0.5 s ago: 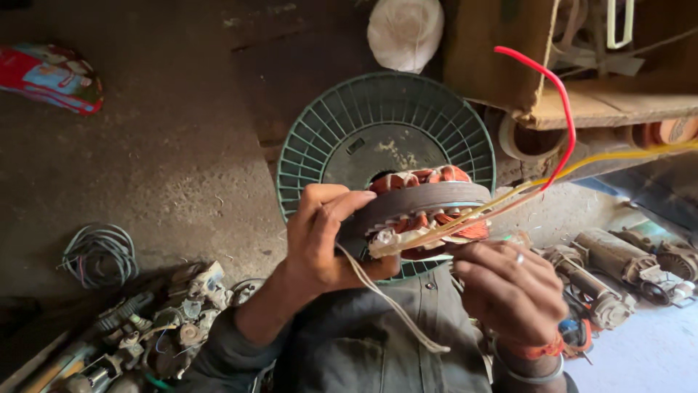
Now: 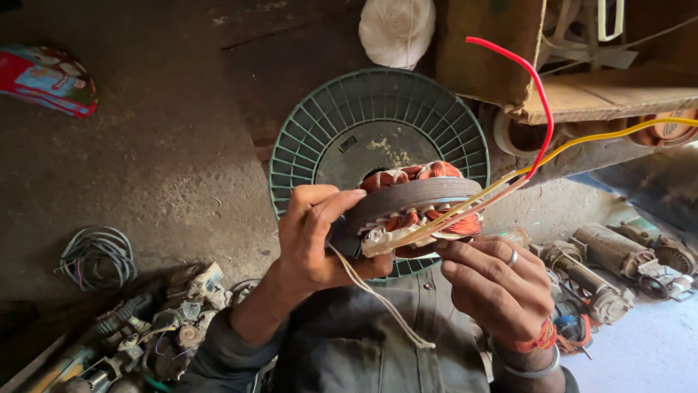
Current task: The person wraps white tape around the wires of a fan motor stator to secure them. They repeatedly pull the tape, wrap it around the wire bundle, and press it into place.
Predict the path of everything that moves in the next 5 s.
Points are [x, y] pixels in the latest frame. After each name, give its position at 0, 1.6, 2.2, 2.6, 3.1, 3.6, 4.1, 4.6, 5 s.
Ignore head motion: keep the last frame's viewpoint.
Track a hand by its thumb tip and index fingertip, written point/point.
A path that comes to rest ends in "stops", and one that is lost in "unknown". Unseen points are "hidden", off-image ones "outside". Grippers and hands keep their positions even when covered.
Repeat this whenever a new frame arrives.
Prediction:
copper-wound fan motor stator with lead wires: [412, 207] [423, 172] [449, 171] [416, 169] [417, 138] [480, 247] [437, 172] [430, 175] [431, 168]
white binding tape strip: [378, 297] [452, 276] [451, 271] [433, 274] [435, 242] [448, 265] [455, 242] [440, 235] [444, 225]
left hand: [390, 241]/[354, 192] [376, 304]/[360, 288] [443, 381]/[477, 373] [440, 383]/[452, 386] [405, 288]/[433, 246] [442, 311]/[552, 306] [429, 243]/[429, 216] [429, 240]/[434, 223] [434, 237]/[434, 217]
right hand: [456, 262]/[454, 257] [503, 326]/[498, 307] [493, 338]/[482, 331] [480, 347]/[454, 323] [466, 291]/[466, 289] [417, 285]/[437, 259] [510, 300]/[527, 297] [439, 250]/[451, 253] [457, 228]/[461, 233]

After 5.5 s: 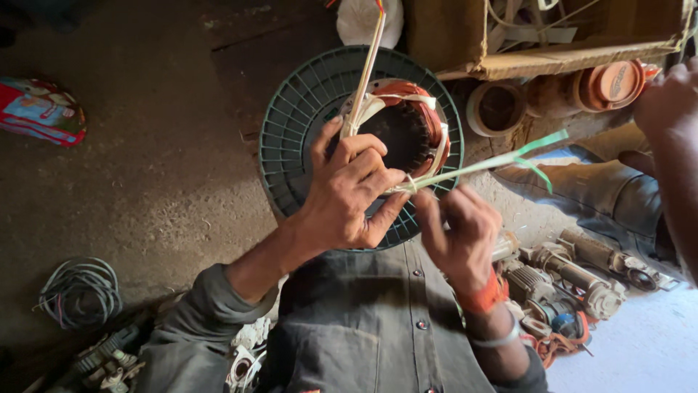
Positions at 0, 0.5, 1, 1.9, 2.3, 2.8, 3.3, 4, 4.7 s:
copper-wound fan motor stator with lead wires: [395, 131] [394, 133] [396, 135] [405, 138] [400, 140] [406, 146] [405, 145] [406, 151] [402, 153]
white binding tape strip: [412, 187] [408, 188] [426, 209] [428, 205] [438, 211] [429, 206] [423, 219] stops
left hand: [406, 197]/[402, 179] [404, 199]/[399, 186] [405, 198]/[399, 185] [405, 197]/[395, 190] [412, 203]/[396, 188] [410, 204]/[394, 195] [407, 212]/[406, 181] [405, 222]/[410, 195] [408, 214]/[415, 199]
right hand: [421, 197]/[444, 226] [439, 130]/[461, 180] [485, 242]/[506, 268] [428, 202]/[444, 214] [422, 206]/[440, 216] [424, 207]/[455, 234] [476, 204]/[452, 199] [463, 197]/[451, 207] [461, 199]/[452, 209]

